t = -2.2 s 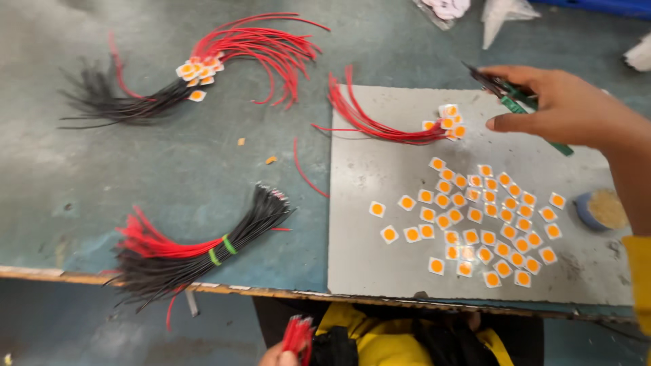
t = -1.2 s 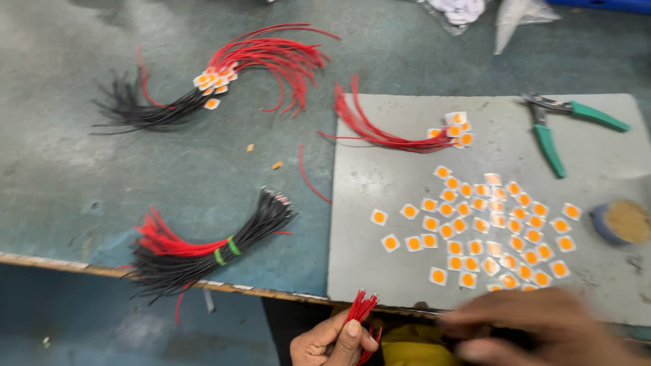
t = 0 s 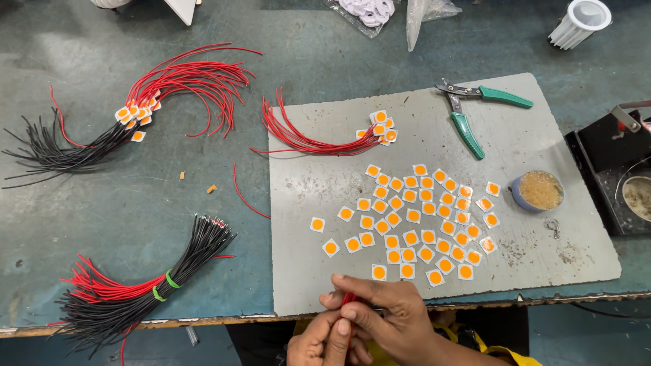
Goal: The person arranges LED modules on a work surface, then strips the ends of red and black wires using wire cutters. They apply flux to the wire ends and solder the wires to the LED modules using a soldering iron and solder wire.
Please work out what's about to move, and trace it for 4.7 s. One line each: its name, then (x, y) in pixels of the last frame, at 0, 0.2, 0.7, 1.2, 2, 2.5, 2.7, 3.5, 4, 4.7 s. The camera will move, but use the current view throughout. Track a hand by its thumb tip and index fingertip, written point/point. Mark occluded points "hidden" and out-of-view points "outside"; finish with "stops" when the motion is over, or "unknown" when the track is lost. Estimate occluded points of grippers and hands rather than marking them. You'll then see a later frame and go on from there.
bunch of loose red wires: (346, 307) (345, 318) (353, 303) (357, 304) (349, 320) (371, 318) (383, 312) (389, 338) (399, 341) (400, 336)
small blue tub of flux: (537, 191) (537, 191) (537, 191) (537, 191) (537, 191) (522, 197) (530, 195) (443, 297) (444, 307) (447, 305)
left hand: (343, 319)/(357, 305) (349, 319)/(361, 312) (354, 312)/(365, 299) (357, 315)/(373, 312) (349, 328)/(356, 325) (363, 320)/(370, 324) (373, 317)/(380, 310) (379, 336)/(378, 339) (387, 336)/(385, 345) (386, 332)/(383, 345)
right hand: (352, 308)/(339, 278) (351, 305)/(340, 291) (362, 301)/(354, 260) (363, 305)/(351, 274) (393, 307)/(395, 273) (504, 221)/(586, 159) (517, 214)/(598, 163) (434, 320)/(509, 289) (429, 323)/(524, 317) (428, 321)/(528, 316)

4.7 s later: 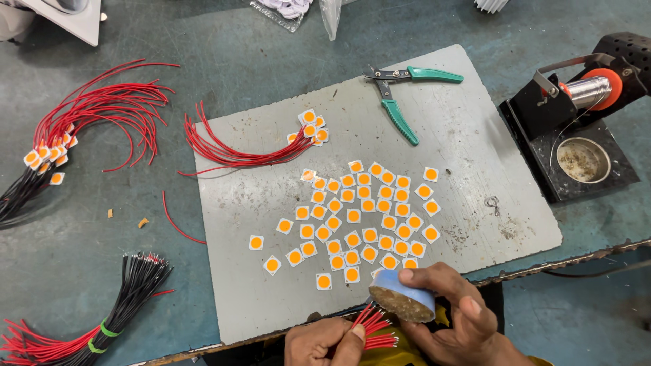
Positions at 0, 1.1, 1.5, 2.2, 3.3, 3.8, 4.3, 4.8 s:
bunch of loose red wires: (368, 329) (359, 339) (355, 337) (353, 335) (350, 330) (343, 330) stops
small blue tub of flux: (403, 296) (400, 300) (394, 306) (399, 301) (394, 308) (405, 289) (396, 304) (394, 311)
left hand: (354, 329)/(353, 341) (353, 336)/(352, 345) (350, 337)/(346, 353) (346, 337)/(344, 352) (347, 328)/(344, 347) (342, 327)/(337, 342) (340, 329)/(333, 346) (342, 326)/(335, 348)
right hand: (390, 312)/(466, 302) (399, 318)/(471, 302) (390, 322)/(462, 310) (397, 317)/(469, 305) (391, 323)/(463, 311) (403, 310)/(479, 287) (396, 322)/(469, 306) (394, 326)/(467, 317)

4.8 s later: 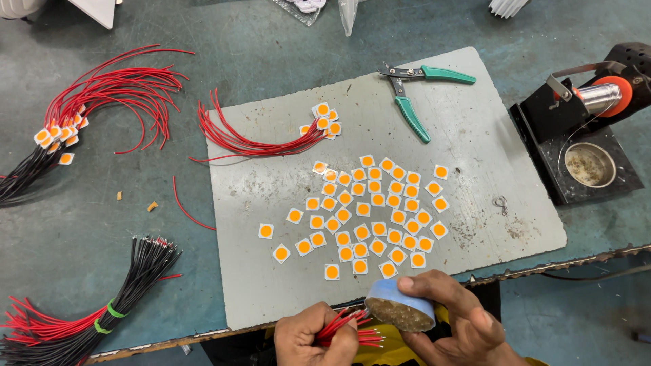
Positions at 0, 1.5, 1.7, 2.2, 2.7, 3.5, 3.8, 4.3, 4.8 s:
bunch of loose red wires: (344, 329) (348, 318) (350, 317) (356, 316) (353, 318) (340, 316) (326, 315) (343, 310) (345, 312)
small blue tub of flux: (401, 306) (412, 297) (416, 295) (414, 298) (416, 292) (432, 279) (478, 265) (434, 287) (420, 289)
left hand: (345, 321)/(337, 343) (354, 312)/(340, 334) (357, 312)/(346, 330) (362, 310)/(345, 333) (360, 310)/(348, 327) (348, 308)/(340, 326) (333, 305)/(337, 319) (358, 309)/(355, 307) (361, 311)/(350, 324)
right hand: (397, 322)/(475, 313) (413, 321)/(496, 277) (416, 319)/(501, 276) (414, 322)/(498, 280) (416, 316)/(501, 275) (428, 305)/(528, 252) (467, 292)/(606, 257) (428, 312)/(525, 257) (418, 315)/(500, 255)

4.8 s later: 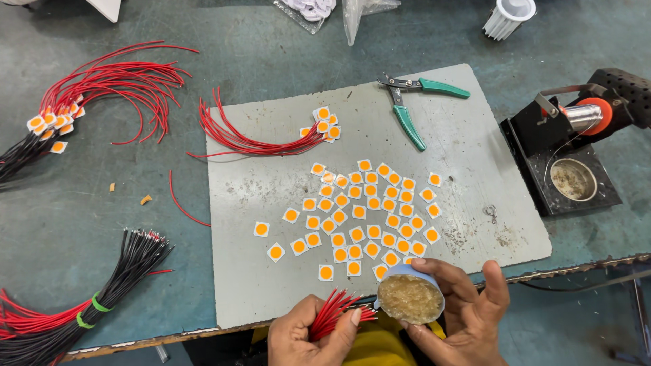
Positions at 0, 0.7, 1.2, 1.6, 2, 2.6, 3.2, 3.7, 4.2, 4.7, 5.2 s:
bunch of loose red wires: (335, 316) (338, 320) (337, 326) (336, 327) (333, 329) (331, 330) (335, 331) (332, 329) (333, 326) stops
small blue tub of flux: (410, 295) (405, 304) (400, 317) (399, 317) (407, 307) (400, 314) (398, 315) (404, 302) (399, 319) (408, 304) (402, 310)
left hand: (351, 316)/(339, 329) (342, 321)/(346, 324) (341, 329)/(331, 341) (340, 332)/(329, 344) (339, 331)/(326, 343) (341, 331)/(329, 341) (345, 331)/(328, 345) (339, 331)/(328, 338) (340, 329)/(332, 341) (339, 329)/(333, 339) (345, 327)/(334, 330)
right hand: (407, 321)/(489, 263) (405, 327)/(490, 288) (397, 338)/(485, 318) (394, 337)/(483, 316) (405, 329)/(492, 302) (401, 336)/(484, 310) (399, 336)/(481, 305) (400, 327)/(489, 294) (398, 341)/(484, 316) (404, 326)/(495, 294) (402, 333)/(488, 299)

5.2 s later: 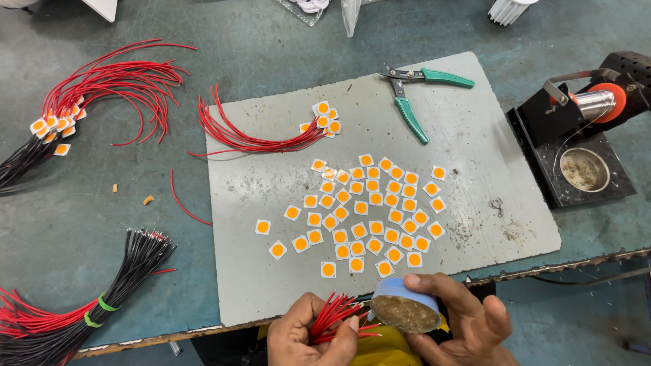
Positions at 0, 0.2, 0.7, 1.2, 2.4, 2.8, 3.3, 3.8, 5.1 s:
bunch of loose red wires: (334, 319) (335, 319) (336, 319) (333, 321) (333, 319) (331, 316) (334, 317) (266, 338) (241, 297)
small blue tub of flux: (406, 306) (404, 309) (400, 310) (407, 299) (402, 302) (400, 306) (397, 308) (469, 231) (488, 152)
left hand: (349, 322)/(338, 326) (350, 319)/(340, 327) (353, 319)/(340, 328) (348, 319)/(343, 322) (355, 311)/(338, 315) (351, 313)/(341, 316) (352, 313)/(341, 317) (279, 309)/(269, 307) (311, 321)/(303, 302)
right hand: (407, 328)/(493, 295) (405, 330)/(489, 298) (402, 330)/(485, 299) (404, 322)/(490, 285) (403, 321)/(485, 289) (399, 324)/(481, 292) (397, 327)/(475, 294) (452, 255)/(553, 205) unknown

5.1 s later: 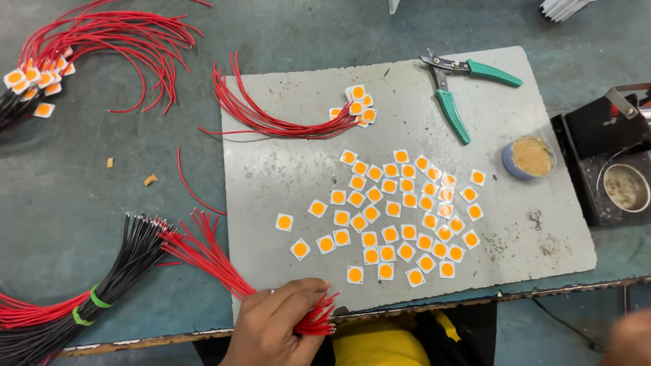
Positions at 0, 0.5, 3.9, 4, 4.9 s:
bunch of loose red wires: (247, 292) (247, 298) hidden hidden (273, 278)
blue-handled soldering iron: hidden (389, 251) (625, 284) (609, 281) (490, 310)
left hand: (320, 320)/(314, 301) (310, 319)/(302, 311) unknown

